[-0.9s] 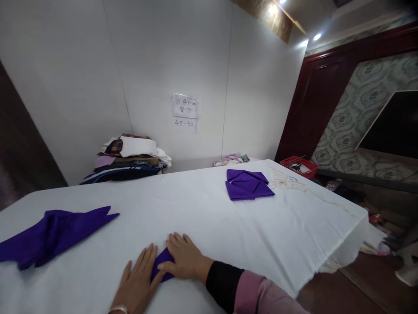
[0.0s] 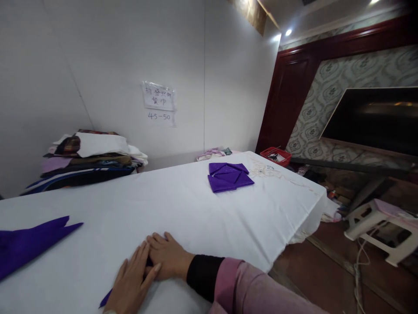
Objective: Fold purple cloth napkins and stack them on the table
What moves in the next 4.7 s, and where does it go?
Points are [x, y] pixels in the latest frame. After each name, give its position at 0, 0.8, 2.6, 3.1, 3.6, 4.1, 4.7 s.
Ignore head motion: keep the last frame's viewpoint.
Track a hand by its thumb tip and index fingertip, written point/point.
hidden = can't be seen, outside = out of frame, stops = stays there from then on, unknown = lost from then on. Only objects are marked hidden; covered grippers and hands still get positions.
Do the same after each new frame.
left hand: [155, 267]/[147, 245] [156, 267]/[149, 243] [110, 303]/[115, 283] [159, 257]/[150, 239] [166, 260]/[156, 243] [167, 260]/[155, 242] [155, 267]/[160, 245]
right hand: [142, 271]/[142, 246] [141, 272]/[141, 247] [138, 274]/[142, 248] [145, 266]/[143, 242] [157, 277]/[157, 247] [181, 290]/[181, 252] unknown

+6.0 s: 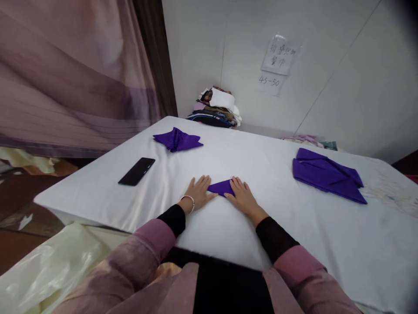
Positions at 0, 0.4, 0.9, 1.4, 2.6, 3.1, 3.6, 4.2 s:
left hand: [216, 193]/[212, 179] [226, 187]/[222, 173] [238, 190]/[234, 177] unknown
right hand: [225, 193]/[230, 180] [226, 194]/[229, 180] [226, 195]/[227, 180] [239, 216]/[241, 196] [231, 208]/[237, 186] stops

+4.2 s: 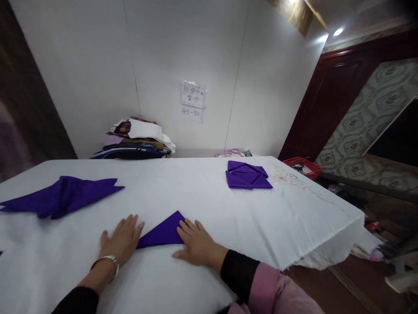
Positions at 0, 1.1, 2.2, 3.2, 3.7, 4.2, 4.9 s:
purple cloth napkin: [168, 232] [168, 232] [174, 237] [181, 239] [183, 238] [181, 239] [178, 245]
left hand: [141, 228]/[145, 216] [172, 236]/[180, 221] [174, 225]/[173, 222] [195, 245]/[189, 238] [193, 243]/[192, 244] [196, 245]/[193, 244] [146, 244]/[152, 230]
right hand: [173, 259]/[176, 228] [161, 241]/[165, 217] [189, 234]/[188, 213] [210, 222]/[207, 220] [208, 224]/[206, 214] [204, 223]/[199, 213] [177, 253]/[176, 228]

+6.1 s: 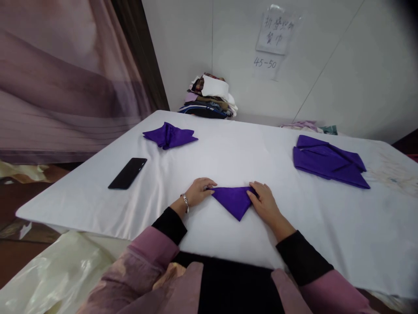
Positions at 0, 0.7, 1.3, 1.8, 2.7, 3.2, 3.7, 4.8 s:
purple cloth napkin: [234, 200] [240, 197] [240, 197] [231, 191] [228, 196] [227, 196] [231, 200] [241, 213]
left hand: [213, 191]/[217, 187] [247, 201]/[243, 190] [242, 193]/[241, 194] [213, 198]/[210, 190] [201, 197]/[196, 198] [200, 200]/[197, 197] [209, 212]/[207, 200] [208, 203]/[223, 200]
right hand: [249, 192]/[248, 184] [265, 184]/[263, 174] [260, 188]/[260, 177] [266, 192]/[265, 193] [235, 208]/[235, 191] unknown

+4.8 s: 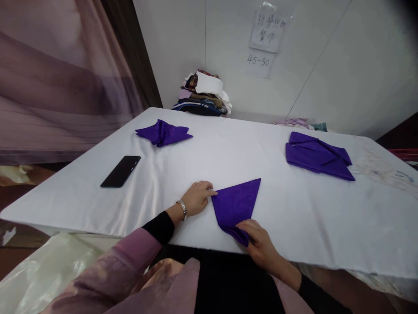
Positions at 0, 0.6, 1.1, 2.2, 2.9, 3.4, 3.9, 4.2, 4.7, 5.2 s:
purple cloth napkin: [236, 207] [245, 196] [245, 194] [242, 193] [242, 192] stops
left hand: [204, 199]/[219, 195] [215, 195]/[217, 195] [216, 191]/[217, 195] [216, 191]/[214, 195] [250, 207]/[252, 190] [251, 213]/[253, 193] [250, 213]/[252, 194] [249, 213]/[252, 194] [245, 212]/[251, 194] [229, 199]/[245, 193]
right hand: [244, 236]/[235, 230] [259, 199]/[256, 194] [257, 187]/[258, 184] [258, 182]/[257, 175] [258, 180]/[257, 174] [243, 184]/[241, 172] [245, 179]/[248, 169] [270, 166]/[270, 162] [250, 185]/[250, 173] [258, 187]/[251, 173]

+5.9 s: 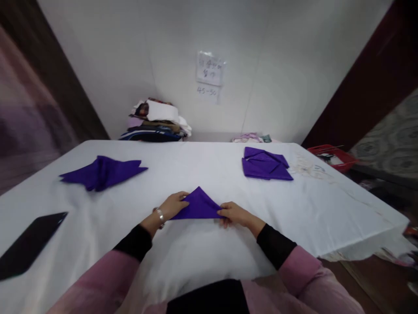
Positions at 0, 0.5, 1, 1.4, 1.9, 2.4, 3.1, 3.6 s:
left hand: [189, 205]/[193, 200] [202, 219]/[204, 205] [202, 220]/[204, 205] [198, 221]/[197, 205] [171, 228]/[170, 215] [163, 226]/[168, 222] [194, 212]/[198, 202] [209, 214]/[207, 199]
right hand: [217, 215]/[218, 218] [219, 216]/[226, 215] [199, 226]/[201, 204] [206, 227]/[206, 206] [206, 227]/[207, 206] [208, 226]/[208, 206] [207, 227]/[206, 207] [211, 231]/[209, 211]

